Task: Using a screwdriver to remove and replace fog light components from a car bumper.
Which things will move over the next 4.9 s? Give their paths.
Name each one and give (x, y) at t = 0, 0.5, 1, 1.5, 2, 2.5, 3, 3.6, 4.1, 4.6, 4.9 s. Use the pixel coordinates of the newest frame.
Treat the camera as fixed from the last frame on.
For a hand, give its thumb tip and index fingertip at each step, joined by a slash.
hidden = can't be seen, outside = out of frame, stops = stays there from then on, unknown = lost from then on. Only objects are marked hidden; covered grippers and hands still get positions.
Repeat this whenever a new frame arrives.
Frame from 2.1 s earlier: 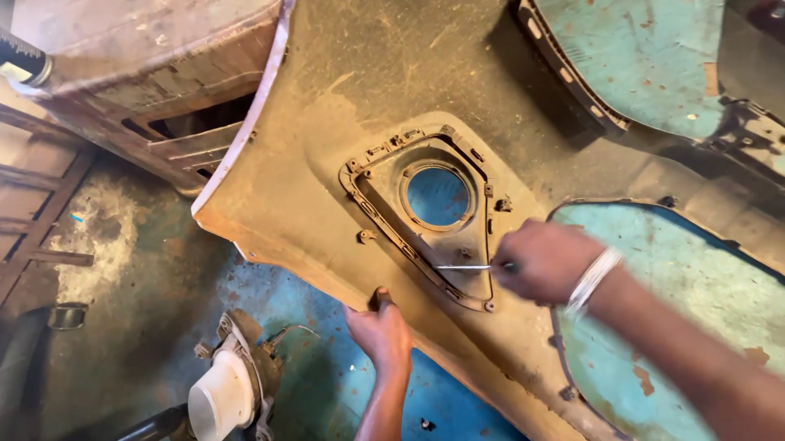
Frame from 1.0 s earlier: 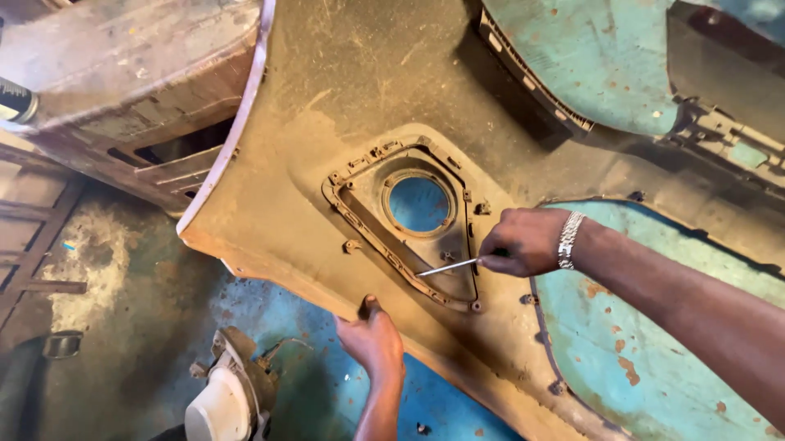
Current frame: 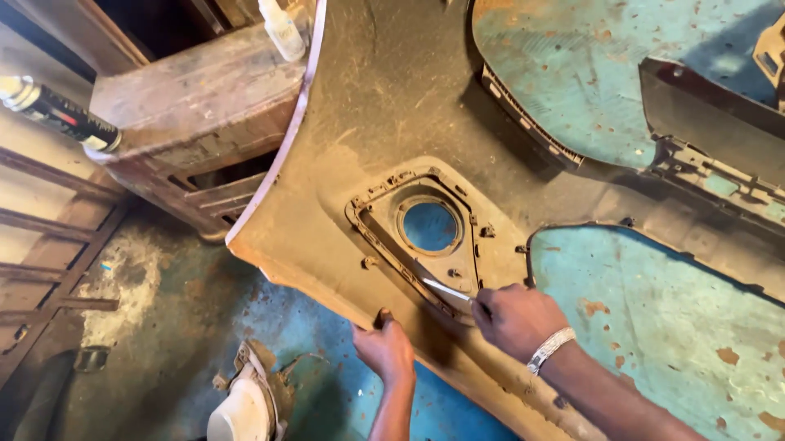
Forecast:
green-handled screwdriver: (459, 295) (468, 303) (464, 301) (463, 299) (501, 330) (506, 310) (502, 308) (512, 307) (496, 293) (484, 300) (481, 300)
right hand: (477, 307)/(493, 316) (482, 307)/(482, 310) (487, 286)/(492, 287) (485, 288)/(488, 287) (513, 348)/(516, 339) (522, 315)/(521, 306) (521, 273)/(524, 270) (523, 306)/(545, 302) (506, 316)/(504, 292) (494, 308)/(499, 310) (494, 309)/(495, 307)

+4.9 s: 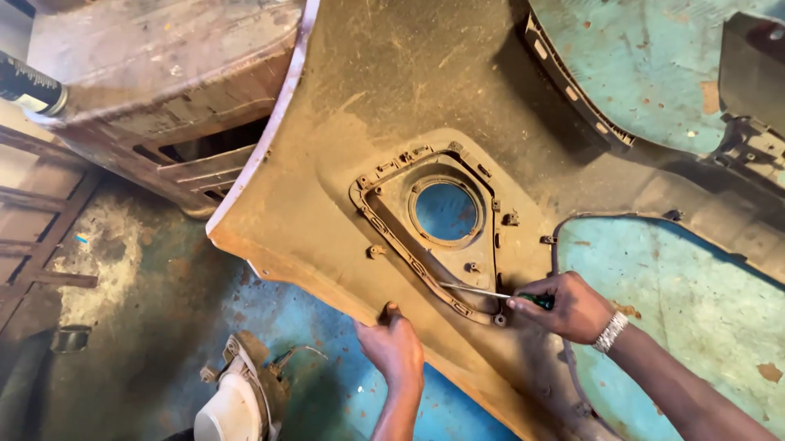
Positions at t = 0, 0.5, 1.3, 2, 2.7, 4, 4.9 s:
green-handled screwdriver: (498, 295) (459, 289) (459, 289) (473, 289) (613, 304) (512, 320) (511, 294)
right hand: (514, 307)/(513, 303) (458, 292)/(475, 292) (474, 291)/(450, 283) (489, 302)/(480, 291) (641, 348)/(630, 333) (527, 340)/(509, 320) (520, 320)/(511, 288)

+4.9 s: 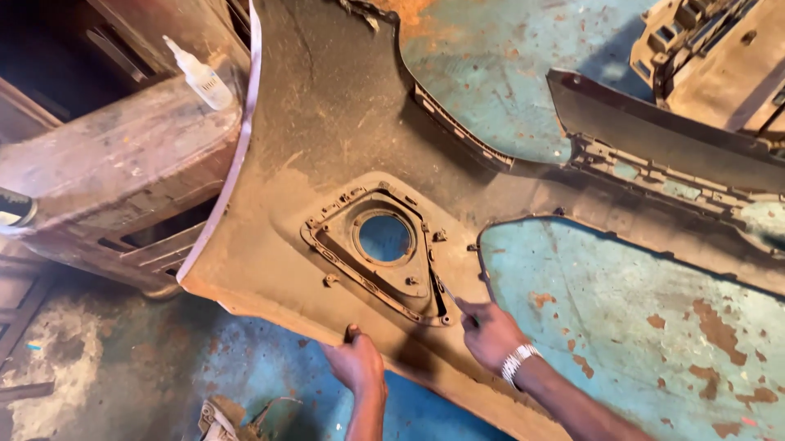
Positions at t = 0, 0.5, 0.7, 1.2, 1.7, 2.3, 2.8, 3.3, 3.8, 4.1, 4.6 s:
green-handled screwdriver: (457, 303) (451, 301) (454, 304) (456, 248) (439, 231) (457, 251) (404, 301) (392, 295) (399, 247) (365, 232) (344, 220)
left hand: (355, 326)/(332, 325) (359, 332)/(331, 331) (359, 330)/(335, 326) (365, 342)/(335, 338) (363, 349)/(335, 343) (368, 347)/(342, 343) (348, 325)/(330, 324) (328, 314)/(338, 329) (330, 319)/(332, 334) (331, 318)/(324, 328) (332, 317)/(329, 326)
right hand: (468, 322)/(457, 298) (462, 311)/(451, 296) (464, 321)/(455, 301) (469, 256)/(459, 244) (450, 229)/(448, 233) (462, 267)/(459, 262) (419, 308)/(411, 304) (407, 314)/(406, 310) (414, 263)/(407, 251) (375, 233)/(377, 232) (357, 216)/(364, 210)

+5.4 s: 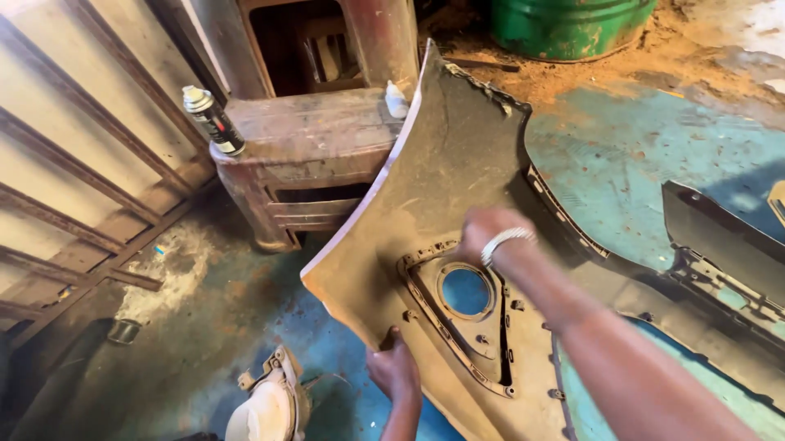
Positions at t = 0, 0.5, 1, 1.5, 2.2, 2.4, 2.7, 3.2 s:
green-handled screwdriver: (451, 254) (457, 246) (474, 240) (454, 232) (474, 258) (470, 243) (468, 254) (463, 273)
dusty car bumper: (551, 260) (560, 262) (537, 264) (529, 266) (530, 242) (530, 264) (534, 246) (542, 265)
left hand: (393, 324)/(384, 328) (395, 327)/(384, 329) (395, 328)/(381, 333) (394, 332)/(382, 337) (394, 327)/(386, 337) (394, 326)/(383, 335) (395, 326)/(383, 337) (396, 325)/(390, 345)
right hand: (455, 252)/(469, 246) (465, 247)/(470, 244) (474, 233)/(484, 243) (451, 224)/(473, 224) (485, 257)/(488, 259) (473, 241)/(488, 249) (455, 246)/(460, 245) (468, 277)/(467, 268)

